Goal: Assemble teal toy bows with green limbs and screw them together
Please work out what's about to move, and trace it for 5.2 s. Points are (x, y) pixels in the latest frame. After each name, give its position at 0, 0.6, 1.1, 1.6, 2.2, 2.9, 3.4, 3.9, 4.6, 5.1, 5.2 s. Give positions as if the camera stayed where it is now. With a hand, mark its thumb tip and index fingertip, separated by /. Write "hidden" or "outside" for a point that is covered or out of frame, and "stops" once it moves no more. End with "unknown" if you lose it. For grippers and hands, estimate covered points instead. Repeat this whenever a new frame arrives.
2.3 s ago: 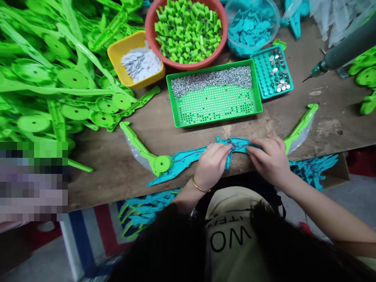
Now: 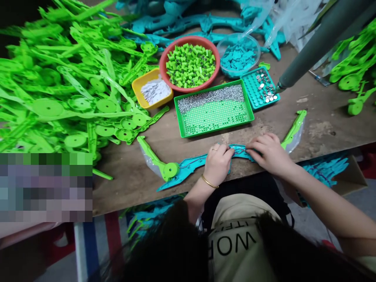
teal bow body with green limbs: (233, 152) (232, 152) (233, 152) (236, 152) (241, 153) stops
left hand: (233, 153)/(234, 151) (232, 157)/(232, 156) (232, 158)/(231, 158) (239, 155)/(242, 150) (250, 158)/(246, 149) (250, 158)/(248, 150) (250, 158)/(248, 151) (249, 158)/(247, 151) (247, 158)/(248, 155) (248, 157)/(249, 150) (246, 157)/(246, 148)
right hand: (247, 151)/(246, 150) (247, 147)/(249, 148) (244, 149)/(246, 151) (261, 146)/(257, 144) (263, 156)/(264, 157) (266, 159)/(266, 158) (264, 156)/(262, 157) (262, 164)/(259, 155) (261, 164)/(254, 159) (264, 166)/(260, 158) (267, 165)/(264, 157)

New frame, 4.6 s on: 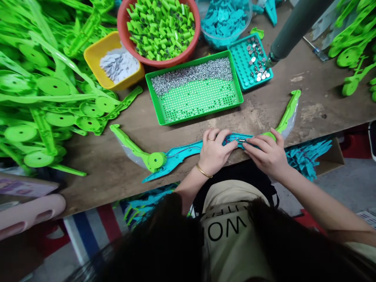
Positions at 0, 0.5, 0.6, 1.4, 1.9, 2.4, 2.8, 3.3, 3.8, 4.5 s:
left hand: (235, 146)/(236, 143) (236, 146)/(237, 138) (234, 146)/(234, 136) (227, 147)/(225, 135) (224, 145)/(225, 144) (229, 139)/(231, 138) (229, 138)/(233, 137) (229, 140)/(229, 141) (230, 138)/(232, 138) (233, 145)/(232, 140)
right hand: (249, 152)/(242, 147) (252, 154)/(248, 146) (255, 152)/(252, 145) (256, 141)/(257, 131) (235, 140)/(233, 137) (235, 137)/(235, 138) (235, 138)/(238, 140) (235, 139)/(235, 138) (236, 137)/(235, 137) (236, 134)/(236, 136)

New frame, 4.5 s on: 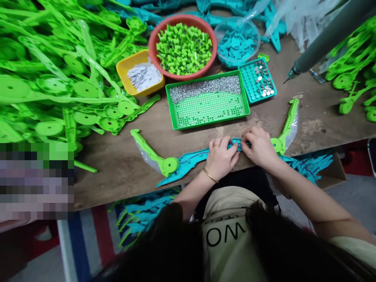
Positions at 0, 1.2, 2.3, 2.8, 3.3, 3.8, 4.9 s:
teal bow body with green limbs: (231, 146) (232, 147) (228, 147) (222, 155) stops
teal bow cover shell: hidden hidden hidden hidden hidden outside (67, 85)
left hand: (239, 152)/(237, 147) (236, 152)/(235, 143) (226, 155)/(224, 145) (168, 144)/(170, 139) outside outside (115, 129)/(109, 106)
right hand: (242, 142)/(242, 144) (242, 148)/(240, 143) (252, 146)/(251, 141) (202, 112)/(199, 107) (228, 116)/(215, 116) (219, 100)/(210, 105) (182, 52)/(184, 49)

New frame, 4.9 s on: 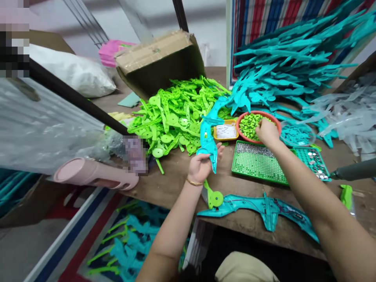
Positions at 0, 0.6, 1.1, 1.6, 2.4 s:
teal bow cover shell: (207, 129) (203, 126) (202, 135) (201, 143) (236, 225)
small green spring peg: hidden (224, 178) (217, 181) (255, 196) (272, 276)
left hand: (210, 156)/(213, 142) (201, 182)/(217, 164) unknown
right hand: (259, 127)/(259, 124) (224, 175)/(224, 178) (219, 179)/(220, 181) (244, 189)/(243, 198) (243, 140)/(245, 137)

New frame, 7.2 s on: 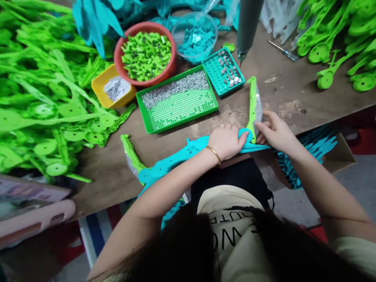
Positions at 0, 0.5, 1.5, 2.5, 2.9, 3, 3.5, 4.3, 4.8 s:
teal bow body with green limbs: (195, 152) (196, 148) (197, 146) (218, 149) (225, 148) (228, 143) (241, 139) (234, 139) (227, 143)
teal bow cover shell: (194, 149) (195, 145) (197, 143) (219, 146) (225, 144) (228, 140) (240, 136) (233, 136) (226, 140)
left hand: (248, 133)/(235, 133) (247, 137)/(231, 138) (247, 132)/(228, 134) (218, 134)/(210, 133) (210, 143)/(199, 153) (212, 143)/(201, 152) (207, 143)/(198, 152) (198, 151)/(192, 156) (184, 149)/(179, 154)
right hand: (253, 122)/(255, 112) (255, 153)/(252, 148) (268, 137)/(259, 138) (275, 132)/(266, 136) (242, 144)/(237, 148) (230, 144)/(231, 152) (197, 174)/(202, 175) (183, 191)/(193, 188) (231, 121)/(239, 121)

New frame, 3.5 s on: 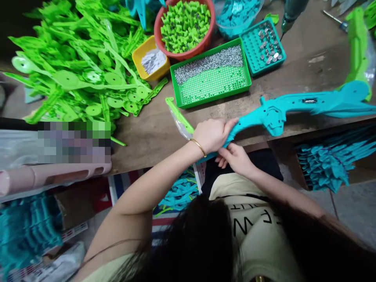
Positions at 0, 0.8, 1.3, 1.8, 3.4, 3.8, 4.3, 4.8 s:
teal bow body with green limbs: (272, 118) (261, 121) (252, 126) (249, 126) (240, 122) (241, 122) (243, 122) (249, 120)
teal bow cover shell: (272, 115) (262, 118) (252, 122) (249, 122) (240, 118) (241, 118) (243, 118) (249, 117)
small teal battery cover: hidden hidden hidden hidden (264, 97) (265, 105) (267, 108) hidden
grey electric screwdriver: (293, 11) (293, 11) (293, 11) (293, 11) (293, 11) (293, 11) (293, 11) outside
left hand: (235, 119)/(221, 130) (224, 127)/(214, 134) (208, 125)/(201, 131) (208, 125)/(203, 132) (201, 122)/(198, 129) (200, 121)/(196, 130) (199, 123)/(194, 132) (175, 113)/(164, 107)
right hand: (222, 147)/(223, 152) (207, 160)/(213, 162) (261, 102)/(267, 105) (255, 109)/(254, 109) (261, 97)/(266, 96) (263, 111)/(265, 112) (265, 105)/(267, 105) outside

